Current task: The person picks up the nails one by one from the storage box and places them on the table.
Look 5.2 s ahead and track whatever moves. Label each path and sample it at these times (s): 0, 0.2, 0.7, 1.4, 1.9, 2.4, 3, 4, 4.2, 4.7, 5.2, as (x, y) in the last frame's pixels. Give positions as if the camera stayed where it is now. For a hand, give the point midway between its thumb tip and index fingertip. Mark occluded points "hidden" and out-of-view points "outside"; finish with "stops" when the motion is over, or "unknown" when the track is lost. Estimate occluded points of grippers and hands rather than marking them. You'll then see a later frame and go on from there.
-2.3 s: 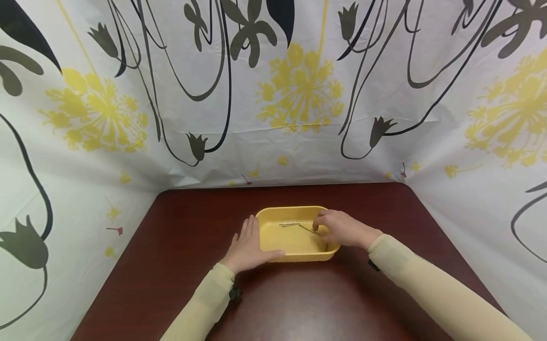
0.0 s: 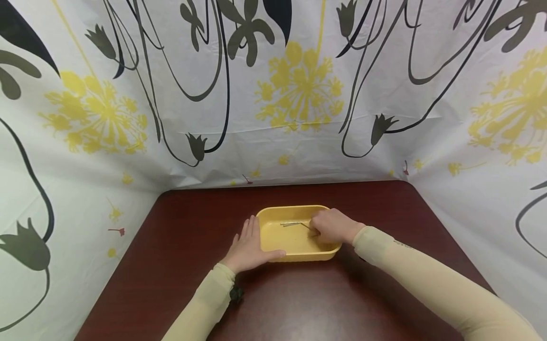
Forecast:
thin metal nail: (315, 236) (313, 235) (314, 230) (323, 222) (333, 217) (350, 211) hidden (377, 224) stops
right hand: (323, 237) (324, 234) (326, 230) (336, 222) (348, 219) (364, 214) (379, 222) (389, 227) (389, 227) (390, 228) (386, 220)

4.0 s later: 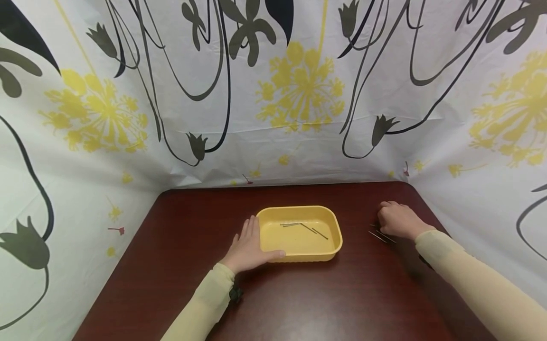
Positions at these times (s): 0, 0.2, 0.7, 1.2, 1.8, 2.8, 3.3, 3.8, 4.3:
right hand: (390, 228) (389, 229) (390, 229) (386, 221) (357, 207) (317, 235) (317, 243) (313, 244) (310, 248)

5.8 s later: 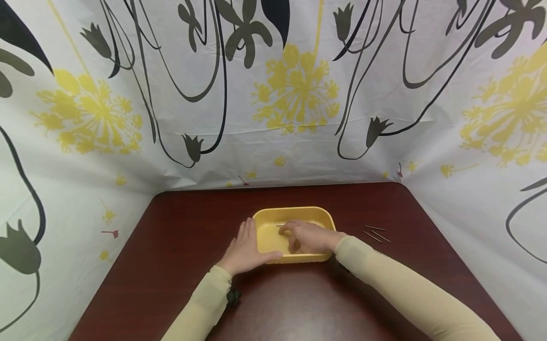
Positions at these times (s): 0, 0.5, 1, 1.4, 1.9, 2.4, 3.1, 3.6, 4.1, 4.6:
thin metal nail: hidden hidden hidden hidden (314, 224) (333, 221) (351, 230) (356, 234) stops
right hand: (298, 253) (299, 249) (304, 241) (310, 236) (326, 227) (343, 225) (360, 232) (364, 237) (366, 239) (368, 239)

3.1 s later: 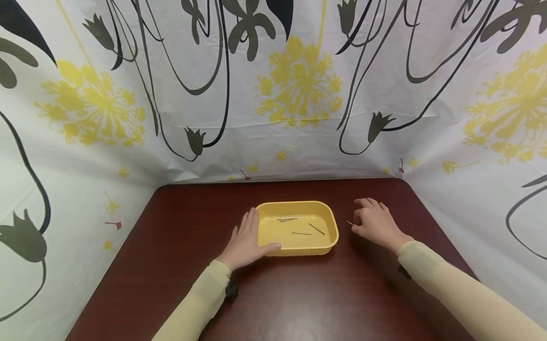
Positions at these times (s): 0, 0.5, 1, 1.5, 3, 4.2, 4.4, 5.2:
left hand: (272, 227) (272, 227) (272, 227) (272, 227) (304, 200) (326, 232) (326, 231) (324, 227)
right hand: (360, 227) (364, 232) (366, 234) (368, 234) (337, 223) (333, 226) unknown

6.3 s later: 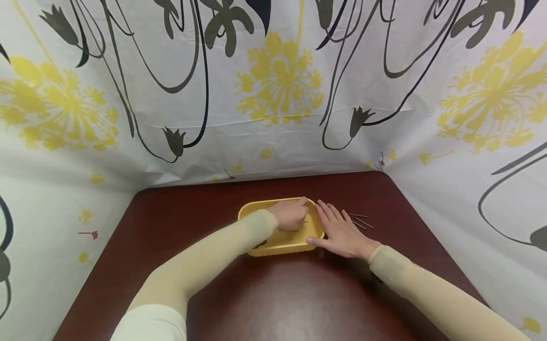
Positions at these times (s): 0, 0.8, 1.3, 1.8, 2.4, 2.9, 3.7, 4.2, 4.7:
thin metal nail: (304, 223) (283, 214) (250, 209) (219, 221) (204, 239) (203, 237) hidden hidden hidden
left hand: (308, 218) (283, 212) (250, 208) (219, 222) (204, 240) (205, 240) (221, 217) (267, 203) (296, 217)

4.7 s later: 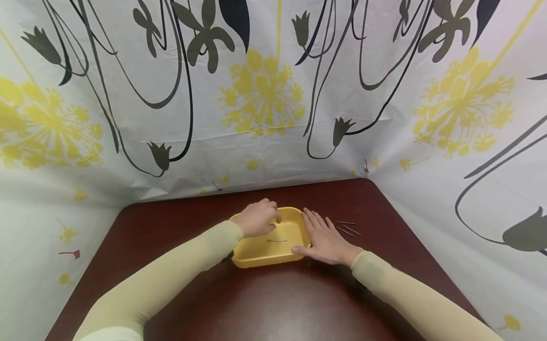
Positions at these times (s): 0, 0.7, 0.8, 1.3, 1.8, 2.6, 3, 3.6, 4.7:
thin metal nail: (277, 241) (277, 241) (277, 241) (277, 241) (277, 242) (275, 236) (272, 231) (259, 229) (206, 240)
left hand: (282, 226) (275, 234) (275, 233) (275, 236) (273, 240) (269, 236) (265, 231) (254, 232) (198, 248)

